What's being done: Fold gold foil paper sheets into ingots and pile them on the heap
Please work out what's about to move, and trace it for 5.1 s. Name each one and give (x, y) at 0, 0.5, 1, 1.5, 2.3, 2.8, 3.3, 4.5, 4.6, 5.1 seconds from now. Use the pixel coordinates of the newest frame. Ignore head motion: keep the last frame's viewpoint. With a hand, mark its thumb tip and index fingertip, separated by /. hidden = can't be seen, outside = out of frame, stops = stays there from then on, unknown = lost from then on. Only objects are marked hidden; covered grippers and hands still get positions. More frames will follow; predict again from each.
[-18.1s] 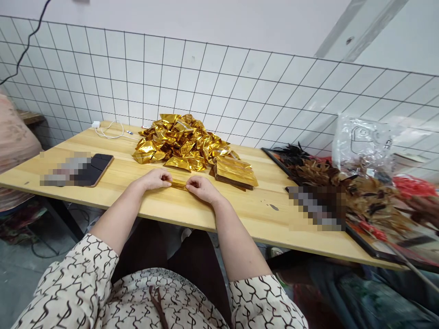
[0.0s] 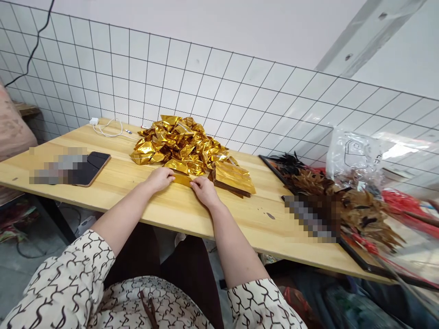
gold foil paper sheet: (182, 180) (179, 181) (182, 183) (181, 182) (183, 183) (181, 183) (182, 183) (177, 188) (177, 187) (178, 184)
left hand: (174, 178)/(173, 181) (168, 178)/(168, 177) (180, 184)/(179, 185) (176, 181)/(173, 184) (184, 191)/(181, 188) unknown
right hand: (189, 182)/(187, 186) (188, 182)/(193, 187) (186, 184)/(179, 180) (190, 185)/(185, 185) (187, 186)/(180, 184) (192, 188)/(186, 186) (199, 190)/(191, 190) (175, 187)/(177, 177) stops

